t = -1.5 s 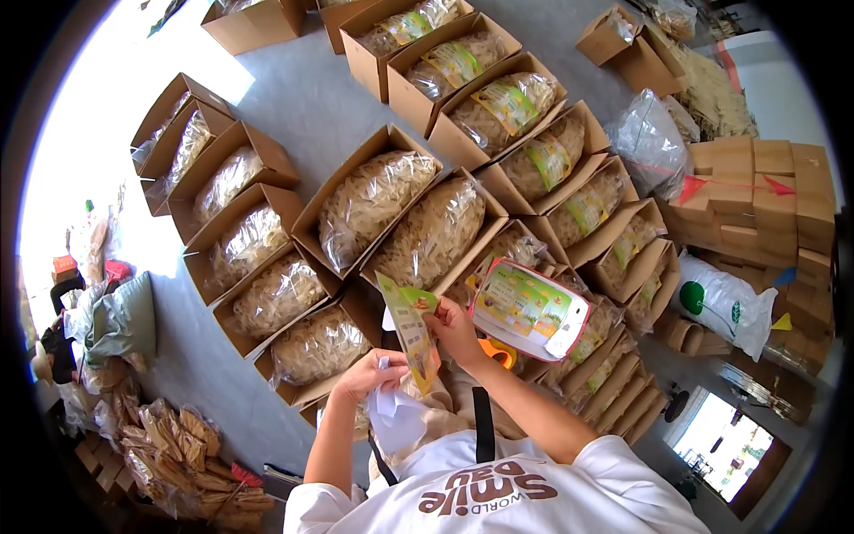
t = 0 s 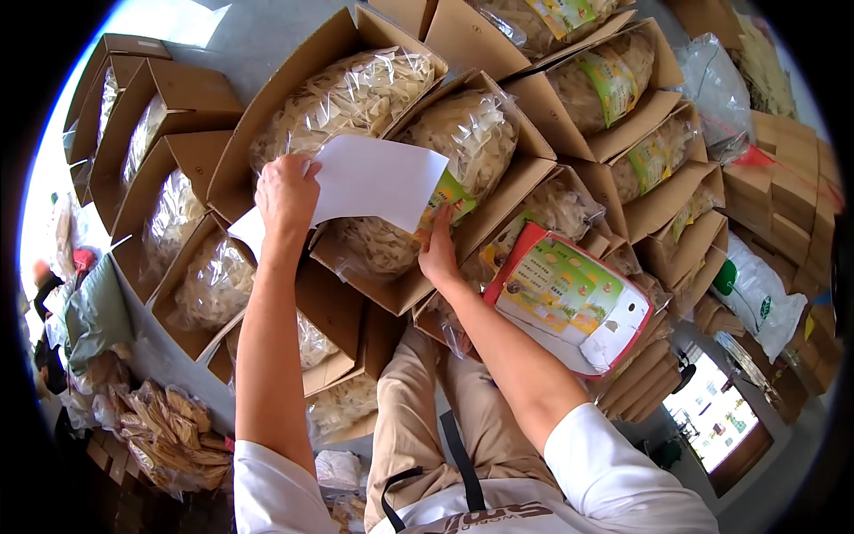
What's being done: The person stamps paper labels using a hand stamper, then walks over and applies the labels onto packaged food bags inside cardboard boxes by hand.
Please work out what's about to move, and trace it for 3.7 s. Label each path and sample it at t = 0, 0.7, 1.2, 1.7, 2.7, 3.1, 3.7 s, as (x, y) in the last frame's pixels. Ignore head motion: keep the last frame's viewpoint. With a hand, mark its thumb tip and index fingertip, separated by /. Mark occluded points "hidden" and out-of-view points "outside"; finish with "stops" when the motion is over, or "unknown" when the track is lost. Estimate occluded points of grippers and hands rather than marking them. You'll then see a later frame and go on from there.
green and yellow label: (447, 200) (425, 185) (405, 203) (425, 197) stops
white backing paper sheets: (363, 183) (253, 291) (323, 312) (419, 411) (467, 460) (528, 521) outside
green and yellow label: (560, 287) (560, 287) (560, 287) (560, 287) (534, 289) (498, 477) outside
left hand: (316, 166)/(305, 161) (243, 333)/(239, 321) (317, 379)/(306, 385) (357, 392)/(345, 407) (458, 432)/(455, 423) (528, 488)/(535, 477) outside
right hand: (424, 241)/(445, 203) (370, 202)/(379, 158) (396, 174)/(406, 156) (529, 320)/(538, 302) (563, 315)/(572, 307) (554, 480)/(557, 476) outside

